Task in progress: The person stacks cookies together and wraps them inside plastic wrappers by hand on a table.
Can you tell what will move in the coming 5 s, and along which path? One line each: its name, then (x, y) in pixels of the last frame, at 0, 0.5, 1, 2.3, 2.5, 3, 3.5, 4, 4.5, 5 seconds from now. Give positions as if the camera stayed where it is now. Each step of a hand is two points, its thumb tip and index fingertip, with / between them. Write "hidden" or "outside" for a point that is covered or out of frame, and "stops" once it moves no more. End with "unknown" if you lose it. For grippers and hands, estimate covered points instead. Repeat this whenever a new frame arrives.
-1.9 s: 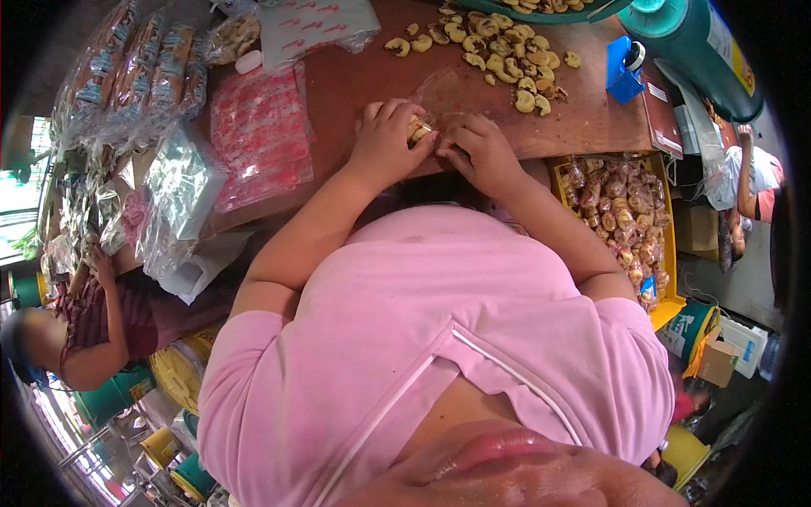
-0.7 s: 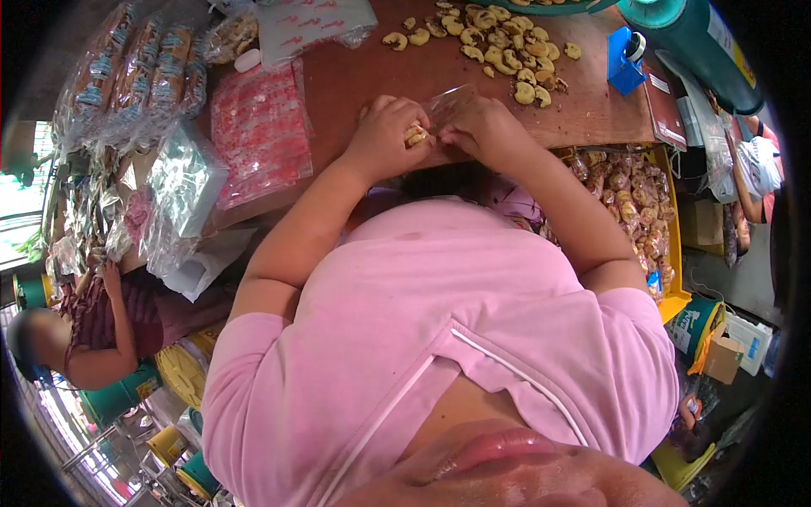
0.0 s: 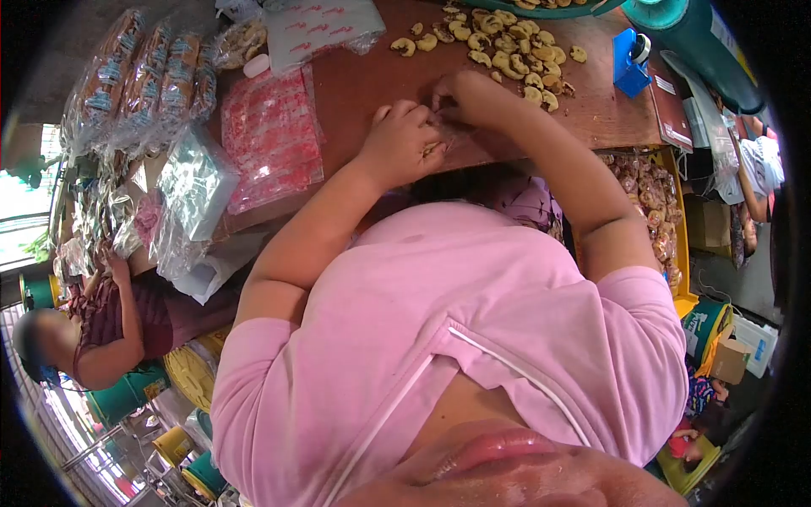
cookie stack in clear wrapper: (431, 144) (431, 142) (452, 134) (434, 139) (439, 137) (469, 132) (520, 118) (514, 106) (524, 88) (498, 115)
left hand: (439, 151)/(436, 142) (439, 147)/(435, 135) (447, 140)/(452, 111) (407, 172)/(439, 142) (420, 167)/(454, 138) (471, 157)/(501, 121) (532, 144)/(515, 113) (533, 126)/(511, 104) (491, 20)/(522, 64) (441, 45)/(515, 103)
right hand: (450, 116)/(442, 108) (459, 146)/(451, 134) (459, 142)/(453, 132) (455, 147)/(446, 130) (462, 149)/(458, 137) (552, 129)/(550, 108) (640, 70)/(640, 73) (636, 81)/(645, 86) (531, 125)/(536, 113) (508, 107)/(505, 95)

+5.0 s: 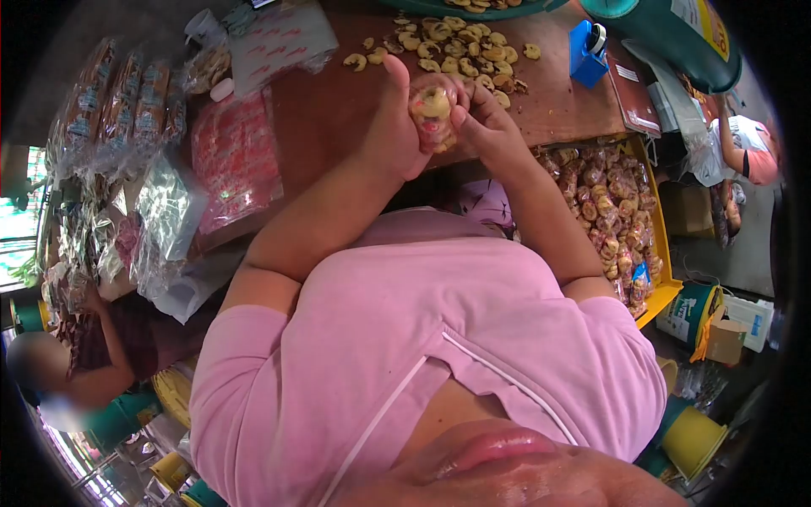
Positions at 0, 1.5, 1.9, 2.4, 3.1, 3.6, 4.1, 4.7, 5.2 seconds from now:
cookie stack in clear wrapper: (433, 117) (429, 95) (428, 113) (415, 130) hidden hidden hidden hidden hidden
left hand: (368, 57)/(445, 103) (465, 124)/(429, 56) (472, 133)/(432, 73) (448, 134)/(424, 98) (386, 84)/(390, 77) (367, 65)/(368, 60) (365, 61)/(368, 59) (373, 62)/(374, 61) (273, 233)/(275, 226)
right hand: (445, 108)/(444, 98) (604, 59)/(600, 67) (488, 87)/(481, 69) (439, 141)/(422, 108) (624, 157)/(637, 135) (442, 35)/(442, 18) (447, 30)/(455, 20) (453, 31)/(456, 18) (404, 102)/(406, 79)

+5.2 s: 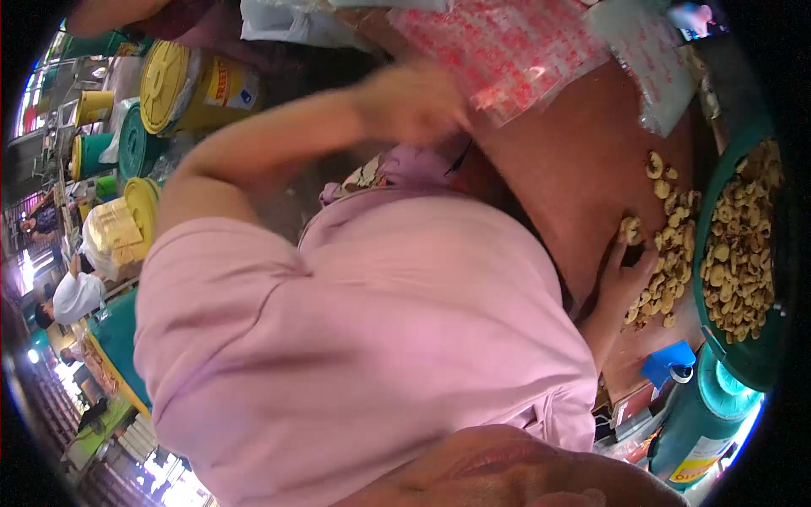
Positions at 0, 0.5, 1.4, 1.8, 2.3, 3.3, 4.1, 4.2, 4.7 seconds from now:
stack of golden cookies: (630, 229) (632, 230) (622, 231) (615, 232) (615, 232) (615, 232) (610, 236) (611, 238) (629, 197)
left hand: (446, 127)/(455, 124) (248, 178)/(233, 159) (428, 177)/(425, 174) (680, 195)/(682, 190) (670, 159)/(670, 161) (669, 177)/(668, 179) (657, 125)/(656, 160) (654, 123)/(654, 159) (663, 156)/(654, 188)
right hand: (624, 235)/(645, 231) (624, 235)/(644, 232) (612, 243)/(634, 229) (695, 253)/(701, 253) (691, 235)/(699, 229) (635, 251)/(651, 251) (610, 244)/(626, 235) (611, 246)/(630, 234) (621, 220)/(639, 219)

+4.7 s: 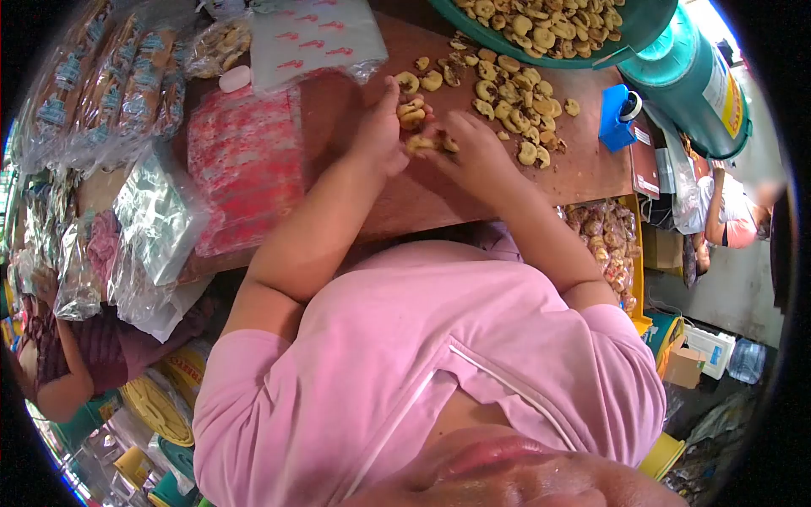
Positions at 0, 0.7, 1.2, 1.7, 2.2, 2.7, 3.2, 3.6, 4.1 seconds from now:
stack of golden cookies: (416, 129) (405, 114) (417, 133) (424, 126) (428, 128) (427, 126) (421, 126) (438, 145) (470, 148)
left hand: (389, 78)/(417, 98) (382, 81)/(404, 95) (400, 83)/(430, 100) (398, 77)/(433, 110) (400, 81)/(433, 99) (402, 81)/(433, 104) (392, 77)/(440, 96) (418, 93)/(455, 123) (262, 175)/(246, 167)
right hand: (427, 153)/(434, 132) (434, 159)/(441, 137) (420, 151)/(418, 108) (512, 65)/(527, 71) (445, 121)/(434, 99) (442, 130)/(434, 103) (427, 155)/(420, 96) (434, 175)/(448, 113) (462, 169)/(485, 121)

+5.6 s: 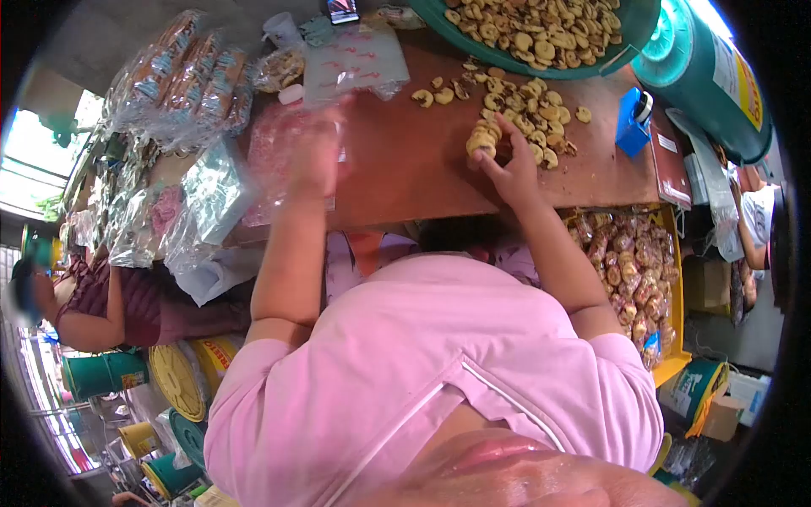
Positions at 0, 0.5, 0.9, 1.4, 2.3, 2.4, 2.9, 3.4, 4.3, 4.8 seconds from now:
stack of golden cookies: (483, 138) (475, 158) (457, 171) (465, 169) (454, 168) (451, 163) (455, 171) (455, 174) (453, 174) (447, 168)
clear plastic wrapper with red print: (298, 152) (433, 156) (442, 162) (464, 176) (447, 178) (440, 167) (454, 169) (456, 174) (447, 178) (437, 178)
left hand: (340, 117)/(352, 115) (432, 195)/(417, 148) (451, 202)/(447, 146) (457, 192)/(475, 151) (441, 181)/(467, 150) (441, 180)/(468, 150) (439, 184)/(464, 149) (439, 192)/(468, 157) (445, 193)/(473, 155) (443, 189)/(473, 146)
right hand: (477, 155)/(494, 120) (467, 175)/(495, 125) (452, 190)/(471, 135) (515, 221)/(524, 216) (464, 172)/(467, 171) (454, 184)/(453, 172) (469, 188)/(466, 154) (494, 201)/(487, 169) (470, 172)/(469, 166) (453, 183)/(444, 171)

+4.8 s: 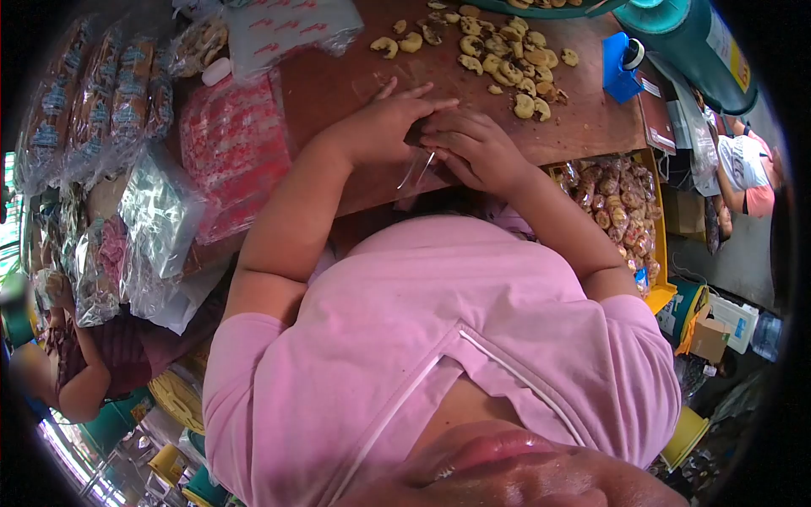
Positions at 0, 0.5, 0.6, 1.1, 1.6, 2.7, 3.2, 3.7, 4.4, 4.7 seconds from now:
stack of golden cookies: (431, 134) hidden hidden hidden hidden hidden (423, 139) (424, 144) (421, 152) (421, 151)
clear plastic wrapper with red print: (422, 150) (405, 120) (404, 119) (405, 114) (389, 118) (396, 111) (426, 124) (448, 158) (445, 138) (450, 145)
left hand: (427, 157)/(458, 103) (382, 162)/(387, 146) (387, 177)/(388, 170) (400, 107)/(393, 100) (387, 156)/(380, 141) (408, 126)/(390, 105) (427, 147)/(414, 114) (438, 150)/(421, 121) (434, 162)/(424, 137) (431, 161)/(422, 138)
right hand: (442, 153)/(430, 140) (412, 138)/(415, 133) (411, 137)/(414, 131) (414, 135)/(415, 120) (400, 120)/(407, 115) (420, 151)/(405, 124) (438, 145)/(426, 109) (460, 192)/(457, 180) (445, 159)/(441, 142) (465, 185)/(455, 168)

